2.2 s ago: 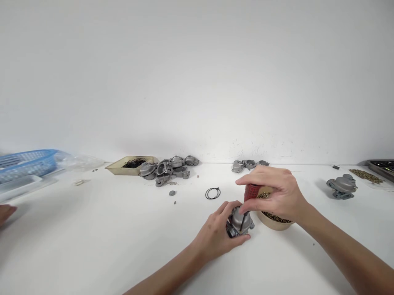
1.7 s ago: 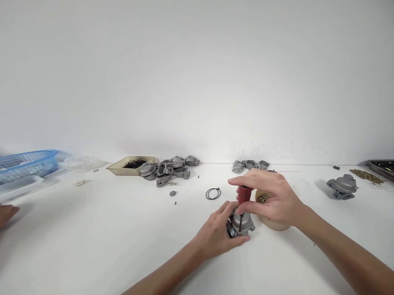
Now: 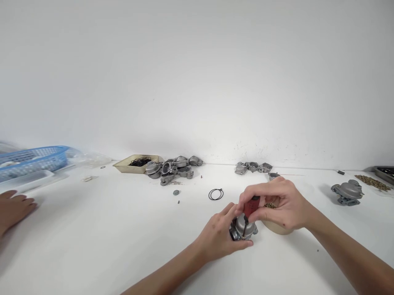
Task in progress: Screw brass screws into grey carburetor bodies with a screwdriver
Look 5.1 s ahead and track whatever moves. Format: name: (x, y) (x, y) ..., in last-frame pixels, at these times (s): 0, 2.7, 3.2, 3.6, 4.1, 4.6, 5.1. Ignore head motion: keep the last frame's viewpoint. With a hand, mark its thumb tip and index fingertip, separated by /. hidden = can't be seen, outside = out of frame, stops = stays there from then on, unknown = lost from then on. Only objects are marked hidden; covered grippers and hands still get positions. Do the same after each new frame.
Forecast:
red-handled screwdriver: (249, 213) (289, 208) stops
grey carburetor with domed cover: (243, 228) (243, 220) (251, 240) (256, 250) (266, 249) (304, 215) (328, 193)
left hand: (250, 241)/(247, 212) (245, 239)/(246, 210) (251, 285)/(255, 213) outside/(263, 224) (247, 289)/(257, 220) (244, 251)/(248, 245) (239, 238)/(229, 243)

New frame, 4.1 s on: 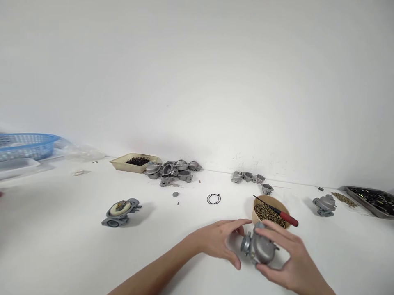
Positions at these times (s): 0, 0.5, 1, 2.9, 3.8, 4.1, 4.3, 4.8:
red-handled screwdriver: (278, 212) (278, 212) (278, 212) (278, 212) (276, 209) (285, 197) (290, 202) (286, 205)
grey carburetor with domed cover: (259, 247) (290, 220) (309, 204) (307, 201) stops
grey carburetor body with white float: (121, 212) (121, 212) (121, 212) (134, 202) (244, 224) stops
left hand: (244, 277)/(251, 222) (240, 247)/(243, 243) (236, 237)/(227, 242) (139, 203)/(133, 197) (242, 232)/(253, 218) (254, 236)/(253, 221) (256, 231)/(252, 219) (253, 234)/(252, 218)

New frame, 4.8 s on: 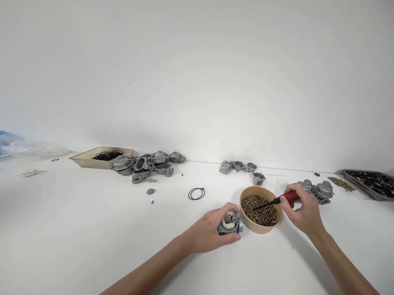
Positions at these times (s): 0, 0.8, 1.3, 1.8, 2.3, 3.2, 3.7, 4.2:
red-handled screwdriver: (278, 200) (285, 194) (282, 195) (274, 206) (273, 208) (271, 208) (274, 208) (274, 208)
grey domed carburetor cover: (225, 168) (225, 168) (225, 168) (225, 168) (226, 168) (219, 164) (210, 188) (215, 196)
left hand: (237, 237)/(238, 216) (239, 236)/(238, 216) (238, 238)/(238, 215) (228, 199)/(229, 196) (229, 174)/(228, 165) (226, 170)/(223, 159) (212, 198)/(217, 177) (219, 208)/(223, 183)
right hand: (283, 196)/(285, 197) (292, 187)/(296, 187) (288, 188)/(291, 188) (278, 196)/(277, 198) (274, 197)/(273, 202) (273, 197)/(270, 200) (234, 235)/(230, 220) (244, 232)/(223, 235)

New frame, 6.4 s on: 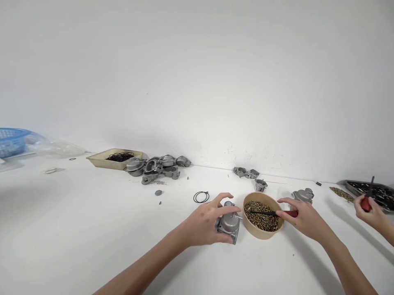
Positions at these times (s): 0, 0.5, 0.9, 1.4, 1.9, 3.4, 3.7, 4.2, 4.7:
red-handled screwdriver: (275, 213) (274, 206) (278, 203) (280, 206) (277, 210) (276, 211) (276, 211) (277, 208) (282, 204)
left hand: (232, 245)/(240, 212) (232, 245)/(241, 217) (234, 250)/(243, 222) (231, 240)/(246, 214) (237, 235)/(242, 219) (238, 234)/(244, 219) (238, 232)/(246, 228) (237, 234)/(240, 231) (235, 236)/(240, 216)
right hand: (276, 210)/(276, 205) (277, 200)/(277, 202) (282, 196)/(285, 200) (287, 194)/(289, 202) (284, 197)/(287, 205) (281, 197)/(284, 206) (281, 198)/(284, 207) (283, 197)/(285, 204) (288, 193)/(291, 199)

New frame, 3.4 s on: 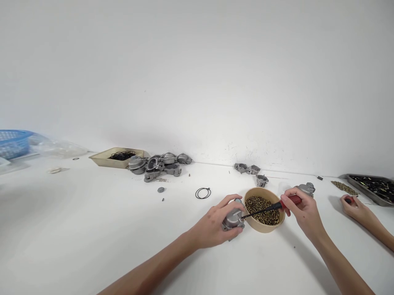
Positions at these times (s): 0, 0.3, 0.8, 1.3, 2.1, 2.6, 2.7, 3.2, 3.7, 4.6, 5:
red-handled screwdriver: (276, 206) (276, 207) (277, 204) (282, 200) (281, 202) (278, 207) (278, 207) (275, 208) (274, 208) (281, 196) (281, 196)
left hand: (238, 228)/(244, 215) (239, 227)/(246, 223) (238, 229)/(241, 226) (235, 231)/(240, 212) (231, 232)/(241, 212) (235, 232)/(241, 213) (235, 232)/(242, 213) (234, 232)/(243, 207) (234, 231)/(243, 205) (238, 235)/(237, 197) (238, 237)/(238, 199)
right hand: (281, 193)/(284, 202) (281, 194)/(284, 202) (283, 192)/(286, 200) (288, 189)/(291, 195) (286, 191)/(289, 197) (283, 194)/(286, 202) (283, 193)/(286, 202) (281, 194)/(284, 203) (280, 194)/(283, 202) (286, 188)/(290, 192) (285, 189)/(289, 191)

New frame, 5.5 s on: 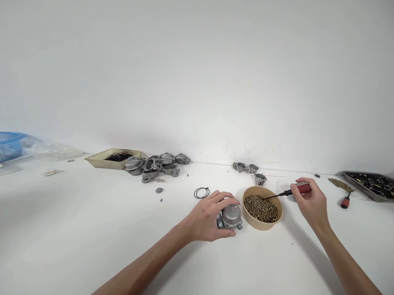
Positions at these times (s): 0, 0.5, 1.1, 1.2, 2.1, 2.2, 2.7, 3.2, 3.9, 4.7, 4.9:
red-handled screwdriver: (286, 193) (283, 199) (285, 197) (285, 196) (283, 197) (283, 197) (286, 195) (285, 195) (289, 202) (289, 202) (285, 202)
small brass screw: hidden hidden hidden hidden hidden hidden hidden hidden (254, 224) (251, 235) (236, 220)
left hand: (234, 234)/(238, 204) (236, 232)/(239, 204) (236, 233)/(240, 204) (236, 233)/(240, 204) (235, 233)/(240, 205) (235, 233)/(240, 205) (234, 233)/(239, 205) (234, 234)/(239, 205) (266, 262)/(265, 253) (252, 237)/(252, 237) (233, 223)/(239, 223)

